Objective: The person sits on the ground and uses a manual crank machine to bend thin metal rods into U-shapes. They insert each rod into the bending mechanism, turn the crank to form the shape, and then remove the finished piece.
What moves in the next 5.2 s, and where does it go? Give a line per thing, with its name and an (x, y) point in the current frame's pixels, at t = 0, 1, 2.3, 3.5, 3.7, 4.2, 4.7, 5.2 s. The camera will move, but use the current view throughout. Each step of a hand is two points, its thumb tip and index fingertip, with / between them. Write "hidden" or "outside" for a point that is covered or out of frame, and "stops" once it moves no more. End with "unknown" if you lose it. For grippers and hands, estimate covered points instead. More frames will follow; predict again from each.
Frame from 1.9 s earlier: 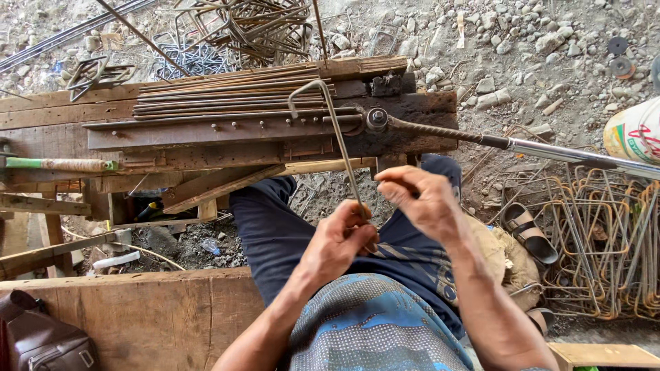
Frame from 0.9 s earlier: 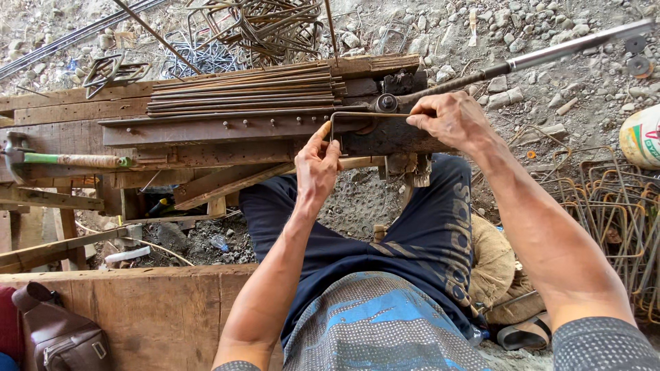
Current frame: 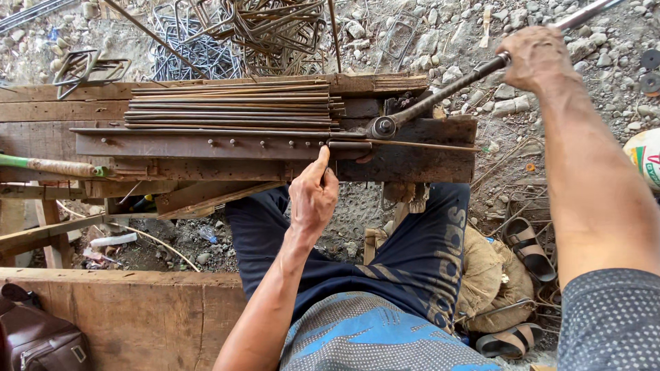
thin steel rod: (376, 142) (377, 146) (378, 157) (375, 155) (375, 155) (373, 116) (349, 139) (349, 143)
long metal bender lever: (507, 59) (534, 93) (531, 253) (534, 241) (537, 229) (543, 215) (542, 208) (549, 168)
left hand: (327, 170)/(325, 146) (326, 173)/(329, 185) (375, 225)/(385, 225) (336, 217)/(334, 198) (326, 196)/(322, 172) (334, 132)/(332, 131) (371, 190)/(371, 171) (371, 193)/(373, 172)
right hand: (502, 67)/(504, 68) (516, 99)/(534, 104) (501, 215)/(527, 228) (500, 208)/(524, 212) (502, 199)/(526, 206) (509, 190)/(530, 207) (514, 187)/(530, 200) (519, 155)/(541, 170)

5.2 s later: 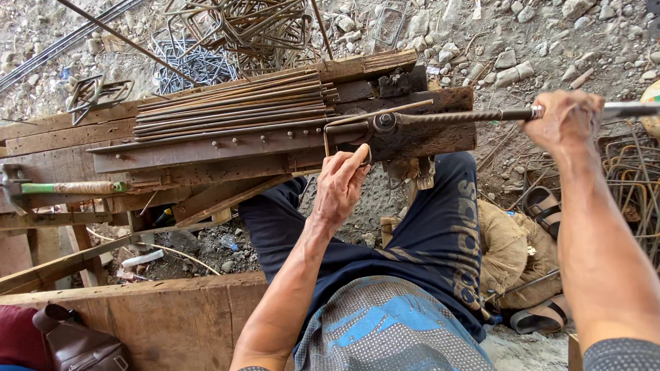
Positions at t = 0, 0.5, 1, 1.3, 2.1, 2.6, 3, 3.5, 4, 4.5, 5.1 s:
thin steel rod: (340, 123) (342, 121) (339, 123) (339, 123) (343, 131) (345, 138) (345, 138) (347, 145) (351, 142) (352, 142) (339, 118)
long metal bender lever: (537, 112) (505, 34) (486, 23) (492, 24) (526, 76) (525, 179) (526, 179) (530, 169) (531, 157) (530, 168) (532, 159)
left hand: (367, 168)/(366, 146) (364, 164)/(369, 143) (358, 165)/(367, 145) (359, 166)/(365, 144) (368, 167)/(362, 169) (369, 166)/(361, 173) (372, 167)/(362, 172) (351, 177)/(347, 159) (363, 172)/(348, 124) (364, 175)/(346, 123) (324, 118)/(333, 115)
right hand: (517, 113)/(541, 125) (498, 49)/(515, 49) (479, 38)/(499, 44) (491, 39)/(497, 40) (515, 56)/(518, 64) (510, 183)/(524, 190) (511, 184)/(524, 190) (505, 169)/(528, 178) (508, 153)/(530, 166) (513, 168)/(527, 179) (509, 154)/(528, 171)

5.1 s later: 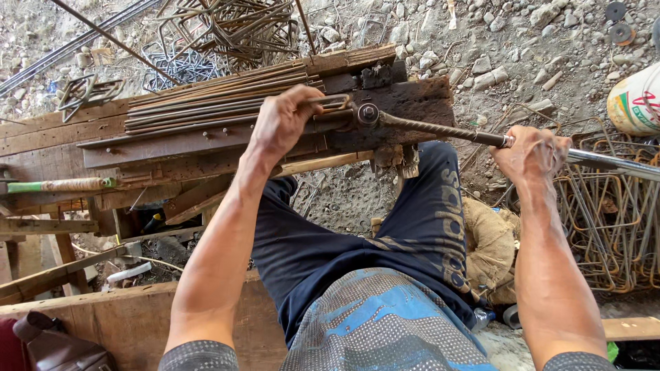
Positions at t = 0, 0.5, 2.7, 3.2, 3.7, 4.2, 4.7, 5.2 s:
thin steel rod: (328, 104) (335, 128) (333, 127) (335, 126) (335, 123) (332, 124) (344, 120) (341, 140)
long metal bender lever: (509, 141) (508, 138) (499, 79) (504, 165) (498, 177) (494, 186) (506, 144) (510, 155)
left hand: (314, 102)/(322, 99) (359, 153)/(349, 127) (362, 150)/(356, 123) (363, 152)/(360, 125) (363, 144)/(360, 119) (362, 145)/(357, 122) (347, 111)/(356, 116) (310, 130)/(318, 125)
right hand: (488, 138)/(507, 153) (487, 136)/(507, 146) (478, 87)/(510, 95) (483, 163)/(505, 177) (482, 171)/(504, 189) (477, 182)/(500, 202) (489, 146)/(511, 160) (490, 156)/(509, 164)

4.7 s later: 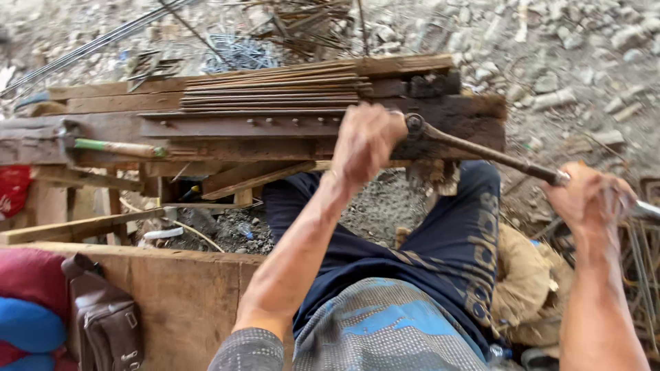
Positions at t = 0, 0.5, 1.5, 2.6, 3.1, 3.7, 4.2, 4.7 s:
thin steel rod: (390, 126) (384, 147) (141, 86) (156, 71) stops
thin steel rod: hidden hidden hidden (268, 83) (270, 86) (300, 119) (315, 119) (320, 117)
long metal bender lever: (562, 178) (559, 189) (571, 204) (559, 196) (560, 191) (567, 126) (554, 77) (530, 43)
left hand: (395, 118)/(403, 125) (354, 131)/(363, 128) (125, 93)/(115, 87) (263, 89)/(264, 83) (263, 91)/(263, 88) (301, 121)/(301, 116) (311, 121)/(312, 117) (311, 116)/(316, 115)
right hand: (542, 177)/(564, 196) (541, 188)/(560, 200) (556, 201)/(572, 218) (541, 192)/(554, 198) (543, 186)/(556, 194) (543, 140)/(571, 115) (544, 76)/(550, 79) (526, 48)/(527, 52)

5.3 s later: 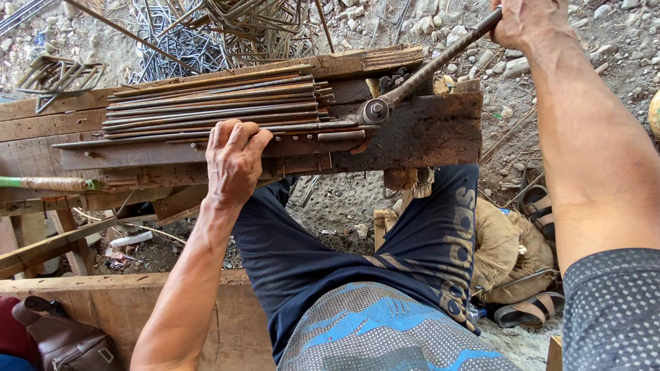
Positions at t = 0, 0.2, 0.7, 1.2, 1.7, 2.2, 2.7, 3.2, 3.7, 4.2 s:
thin steel rod: (273, 134) (273, 134) (276, 138) (265, 133) (272, 133) (276, 133) (348, 144) (396, 129) (398, 127) (411, 132)
long metal bender lever: (501, 13) (508, 19) (527, 44) (522, 255) (546, 202) (556, 113) (567, 166) (567, 166) (567, 166) (502, 44)
left hand: (257, 136)/(268, 131) (257, 136)/(269, 132) (262, 139)/(262, 126) (261, 138)/(262, 122) (263, 133)/(251, 136) (264, 132)/(264, 132) (387, 184)/(378, 169) (311, 171)/(307, 155) (322, 151)/(322, 132) (319, 147)/(320, 134)
right hand: (491, 10)/(504, 17) (501, 30)/(510, 33) (519, 28)/(532, 42) (493, 211)/(519, 228) (517, 172)/(536, 175) (522, 116)/(550, 73) (399, 204)/(399, 191) (474, 146)/(468, 139) (468, 136)/(463, 126) (482, 58)/(476, 13)

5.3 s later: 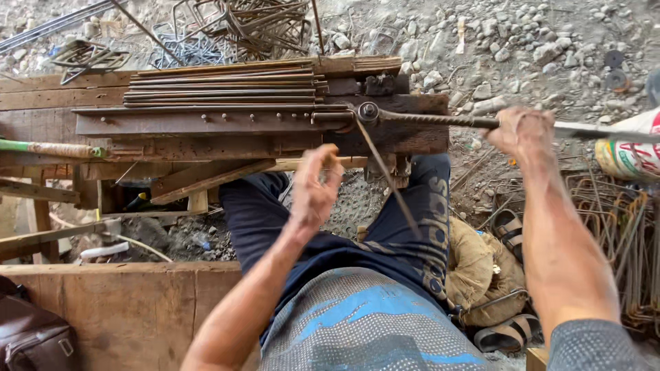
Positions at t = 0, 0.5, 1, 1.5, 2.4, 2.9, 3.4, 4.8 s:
thin steel rod: (373, 149) (342, 167) (354, 163) (354, 166) (324, 150) (334, 144) (342, 121) (347, 110)
long metal bender lever: (499, 124) (471, 227) (490, 173) (493, 160) (496, 151) (459, 126) stops
left hand: (342, 165)/(337, 147) (341, 195)/(349, 193) (365, 218)/(368, 219) (364, 218)/(368, 215) (352, 227)/(346, 229) (364, 225)/(362, 223) (307, 156)/(307, 145) (297, 143)/(294, 131)
right hand: (489, 132)/(506, 140) (463, 207)/(478, 220) (474, 170)/(492, 178) (481, 162)/(492, 168) (480, 154)/(496, 162) (373, 184)/(374, 173) (393, 142)/(391, 143) (387, 114)/(385, 118)

